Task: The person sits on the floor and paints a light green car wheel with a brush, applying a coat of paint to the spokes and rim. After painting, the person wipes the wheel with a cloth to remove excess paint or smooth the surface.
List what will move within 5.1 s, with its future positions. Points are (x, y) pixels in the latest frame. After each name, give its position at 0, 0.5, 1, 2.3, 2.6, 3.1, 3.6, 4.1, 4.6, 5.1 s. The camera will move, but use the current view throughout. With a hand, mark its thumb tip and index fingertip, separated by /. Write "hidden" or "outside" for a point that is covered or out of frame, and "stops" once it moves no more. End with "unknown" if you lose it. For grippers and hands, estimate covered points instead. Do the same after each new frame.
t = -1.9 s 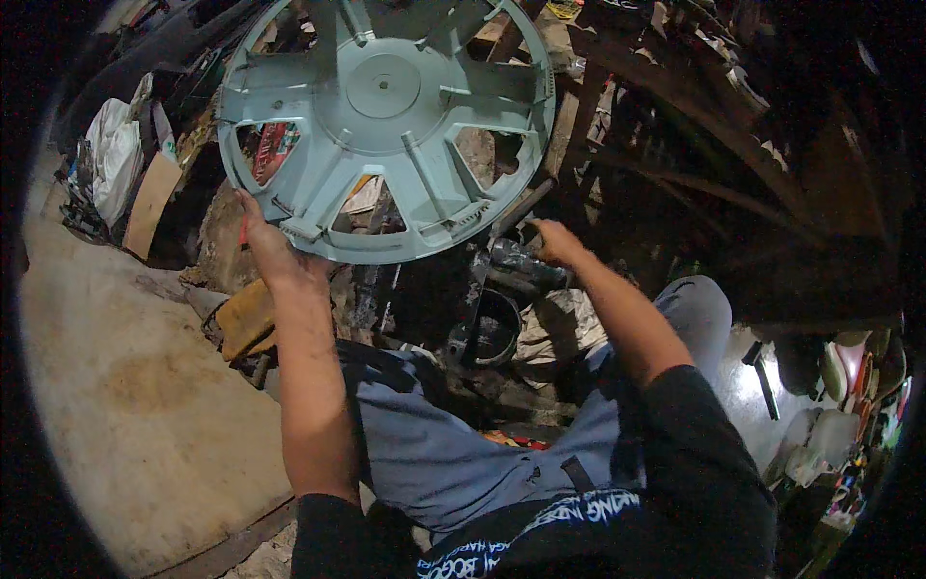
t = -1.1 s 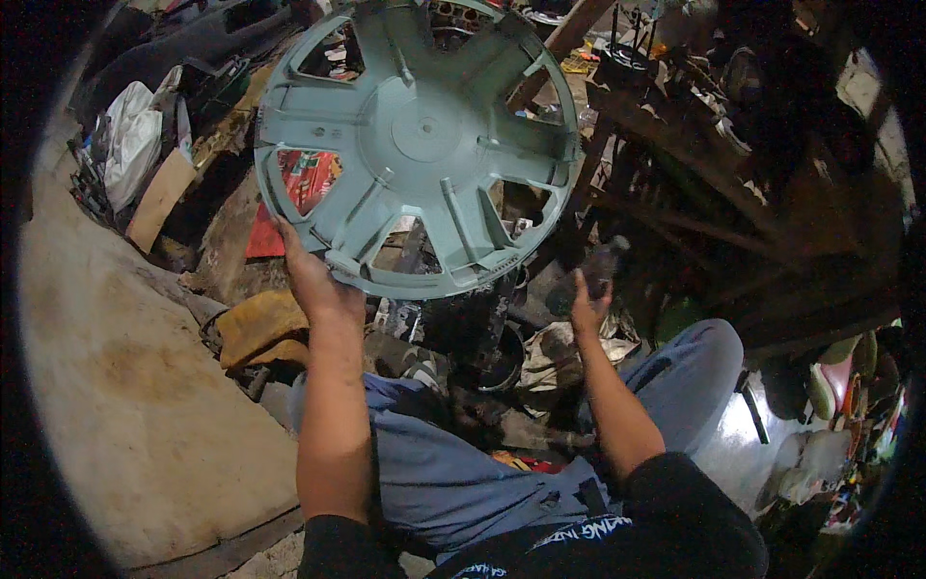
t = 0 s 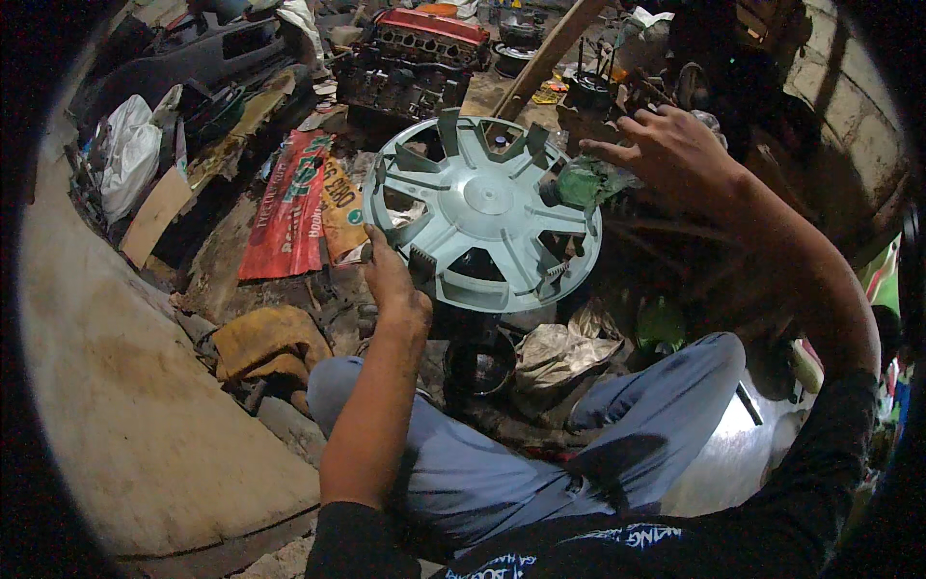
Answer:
light green wheel cover: (488, 198) (479, 190) (447, 171) (416, 173) (419, 170) (426, 172) (416, 172) (422, 176) (461, 164) (451, 163)
clear plastic bottle with green liquid: (615, 171) (610, 185) (607, 189) (614, 179) (631, 153) (654, 128) (629, 184) (617, 240) (575, 300) (556, 298)
left hand: (366, 212)/(389, 216) (361, 223)/(368, 219) (352, 234)/(349, 222) (325, 236)/(339, 225) (315, 236)/(342, 236) (312, 232)/(341, 227) (312, 228)/(339, 230) (316, 238)/(336, 224) (354, 210)/(374, 204) (343, 209)/(363, 205)
right hand: (637, 173)/(590, 142) (634, 162)/(581, 159) (630, 159)/(592, 152) (641, 159)/(599, 148) (664, 139)/(620, 121) (675, 120)/(634, 96) (666, 196)/(631, 146) (602, 258)/(616, 240) (564, 312)/(573, 297) (558, 353)/(571, 341)

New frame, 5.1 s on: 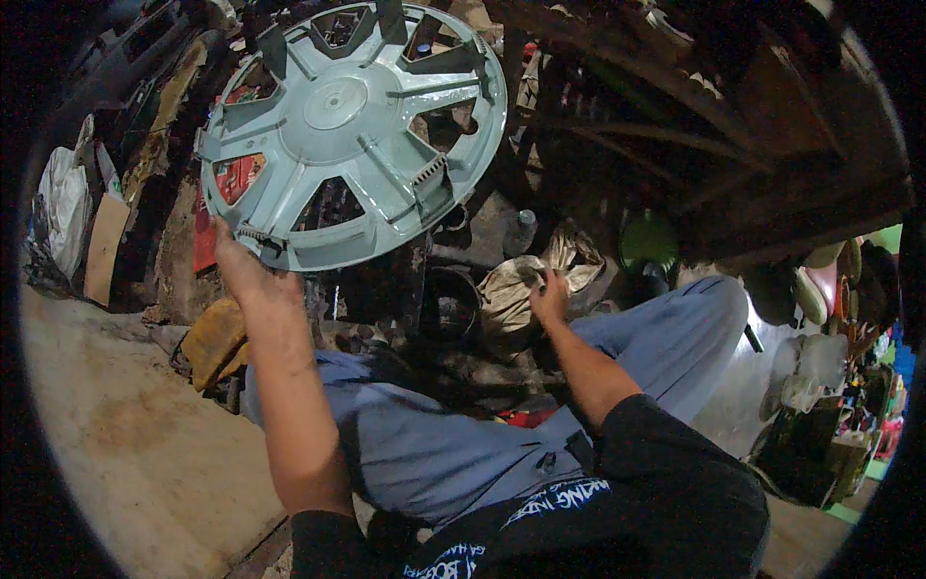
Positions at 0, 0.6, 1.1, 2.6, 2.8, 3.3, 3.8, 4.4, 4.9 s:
light green wheel cover: (336, 106) (340, 106) (327, 115) (303, 108) (302, 108) (301, 104) (302, 105) (300, 102) (286, 108)
clear plastic bottle with green liquid: (521, 234) (521, 234) (521, 234) (521, 234) (521, 234) (521, 234) (521, 234) (521, 234) (501, 214)
crumpled beige cloth: (528, 287) (588, 289) (578, 270) stops
wooden-handled paintbrush: hidden hidden (502, 282) (490, 298) (478, 299) (478, 270) (471, 266) stops
left hand: (215, 214)/(245, 192) (218, 211)/(243, 185) (207, 218)/(231, 193) (191, 230)/(214, 198) (187, 236)/(211, 202) (183, 225)/(206, 199) (180, 222)/(208, 193) (181, 221)/(207, 192) (173, 230)/(195, 198)
right hand: (530, 286)/(544, 269) (652, 246)/(671, 247) (509, 305)/(510, 291) (498, 312)/(503, 295) (486, 306)/(495, 293) (497, 276)/(495, 262) (497, 267)/(479, 254) (499, 279)/(512, 250) (488, 221)/(508, 192)

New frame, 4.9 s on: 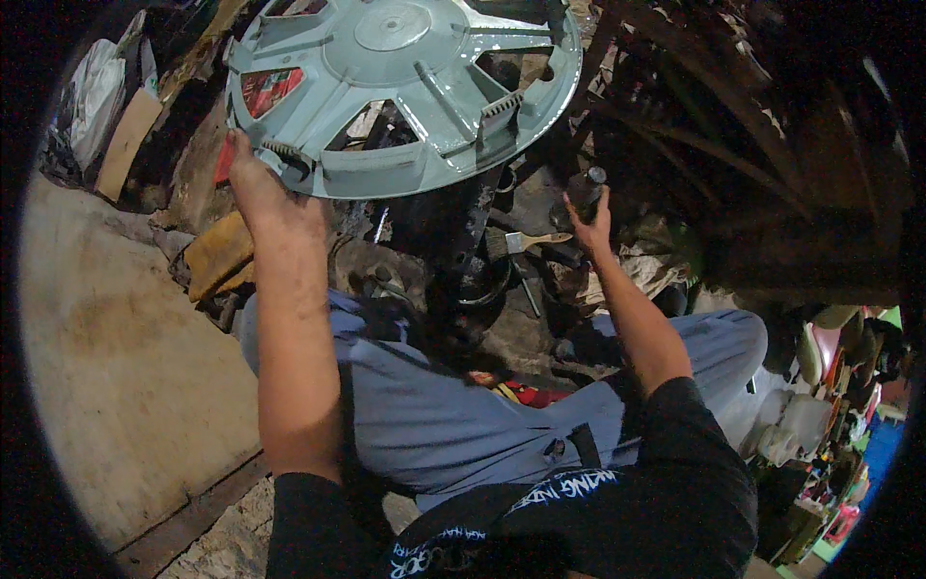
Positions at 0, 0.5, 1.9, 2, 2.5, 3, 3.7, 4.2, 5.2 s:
light green wheel cover: (394, 30) (402, 48) (395, 45) (393, 44) (402, 42) (390, 42) (390, 39) (395, 34) (403, 23)
clear plastic bottle with green liquid: (582, 198) (544, 292) (547, 303) (543, 301) (552, 302) (542, 305) (538, 311) (547, 232) (580, 183)
left hand: (237, 128)/(269, 101) (233, 121)/(269, 92) (227, 121)/(264, 89) (228, 121)/(265, 86) (230, 115)/(269, 83) (224, 122)/(262, 90) (223, 119)/(262, 88) (227, 121)/(263, 96) (234, 106)/(269, 91)
right hand: (564, 203)/(589, 179) (533, 301)/(536, 270) (513, 288)/(535, 264) (512, 284)/(535, 258) (525, 284)/(540, 267) (515, 286)/(533, 268) (526, 293)/(534, 277) (538, 255)/(556, 223) (564, 191)/(597, 174)

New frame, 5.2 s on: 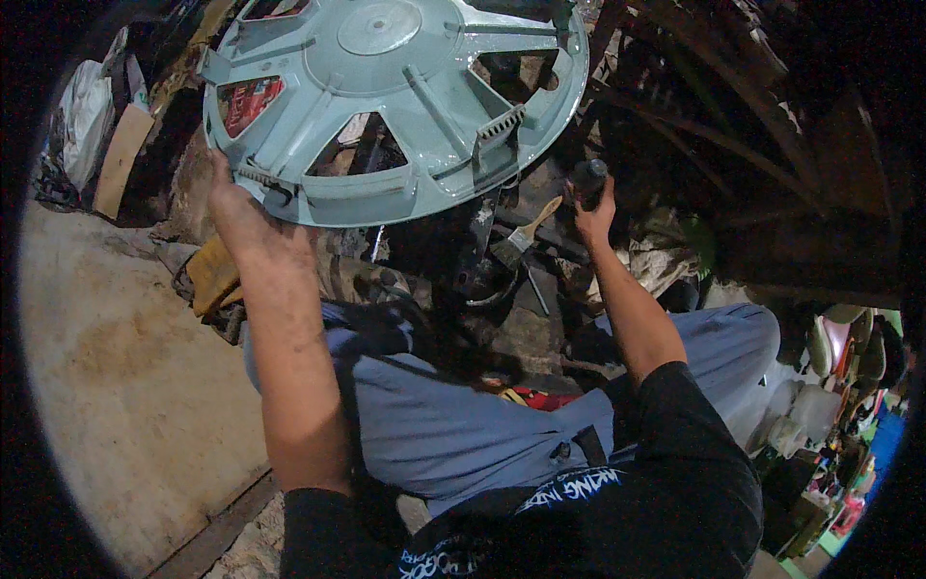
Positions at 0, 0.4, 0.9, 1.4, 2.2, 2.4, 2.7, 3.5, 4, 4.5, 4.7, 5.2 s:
light green wheel cover: (380, 33) (383, 32) (385, 35) (367, 42) (360, 43) (370, 31) (367, 33) (359, 33) (387, 33) (407, 38) (404, 29) (389, 5)
clear plastic bottle with green liquid: (586, 185) (581, 185) (566, 189) stops
wooden-handled paintbrush: (528, 232) (528, 232) (531, 233) (524, 262) (531, 282) (567, 273) (556, 257) (539, 292) (770, 251) (867, 315) hidden hidden
left hand: (210, 147)/(247, 122) (217, 142)/(250, 116) (216, 149)/(250, 123) (208, 163)/(244, 134) (203, 169)/(239, 131) (207, 159)/(245, 120) (204, 161)/(243, 123) (202, 169)/(241, 131) (222, 161)/(269, 129) (257, 148)/(299, 113) (251, 133)/(303, 104) (253, 105)/(291, 96)
right hand: (570, 189)/(603, 169) (567, 192)/(587, 180) (551, 211)/(574, 224) (533, 261)/(541, 257) (537, 285)/(544, 271) (550, 288)/(554, 284) (557, 284)/(558, 275) (554, 296)/(556, 277) (739, 243)/(736, 216) (809, 185)/(802, 150) (769, 200)/(741, 177) (647, 189)/(634, 130)

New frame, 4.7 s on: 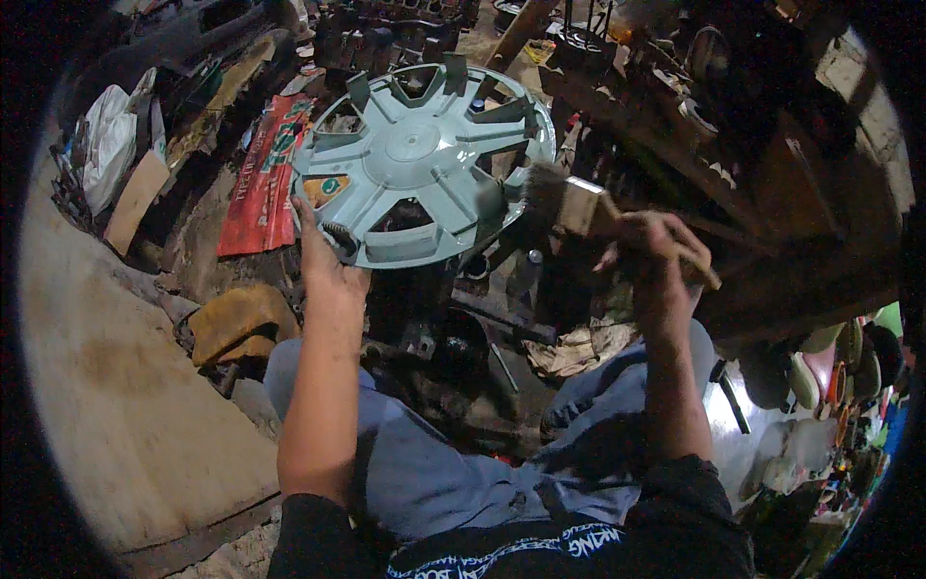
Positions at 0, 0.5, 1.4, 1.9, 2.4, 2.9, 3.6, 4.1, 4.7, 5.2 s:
light green wheel cover: (412, 143) (402, 124) (488, 201) (496, 214) (485, 204) (496, 204) (479, 211) (483, 211) (467, 155) (470, 137)
wooden-handled paintbrush: (611, 221) (546, 202) (541, 233) (525, 273) (549, 254) (517, 297) (539, 256) (537, 244) (544, 232) (538, 239)
left hand: (298, 199)/(334, 189) (306, 177)/(326, 181) (369, 199)/(382, 214) (385, 208)/(394, 224) (375, 200)/(387, 223) (379, 206)/(389, 224) (364, 232)/(370, 242) (368, 239)/(371, 249) (344, 205)/(358, 216) (352, 191)/(364, 195)
right hand: (650, 219)/(631, 213) (570, 239)/(554, 200) (566, 241)/(559, 234) (569, 295)/(544, 260) (564, 270)/(555, 257) (552, 305)/(548, 300) (557, 263)/(553, 260) (562, 251)/(556, 249) (559, 251)/(555, 239) (542, 250)/(541, 235)

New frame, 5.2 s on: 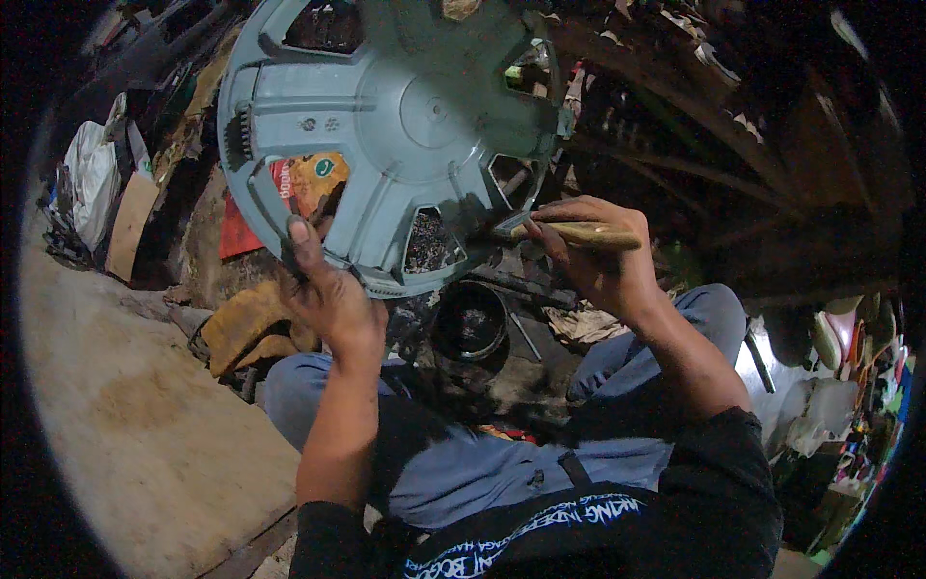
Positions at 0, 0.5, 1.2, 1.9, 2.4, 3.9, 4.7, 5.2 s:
light green wheel cover: (433, 111) (450, 127) (433, 123) (432, 142) (432, 151) (403, 180) (374, 218) (371, 218)
wooden-handled paintbrush: (535, 229) (540, 228) (546, 278) (594, 217) (617, 237) (620, 271) (590, 274) (580, 283)
left hand: (293, 223)/(318, 208) (313, 217)/(332, 210) (285, 227)/(319, 220) (284, 225)/(317, 222) (294, 214)/(319, 209) (268, 230)/(292, 226) (264, 228)/(282, 239) (267, 225)/(276, 230)
right hand: (541, 242)/(539, 223) (544, 234)/(544, 222) (560, 288)/(552, 270) (601, 235)/(599, 215) (615, 250)/(619, 229) (628, 282)/(625, 269) (597, 269)/(586, 263) (591, 279)/(579, 272)

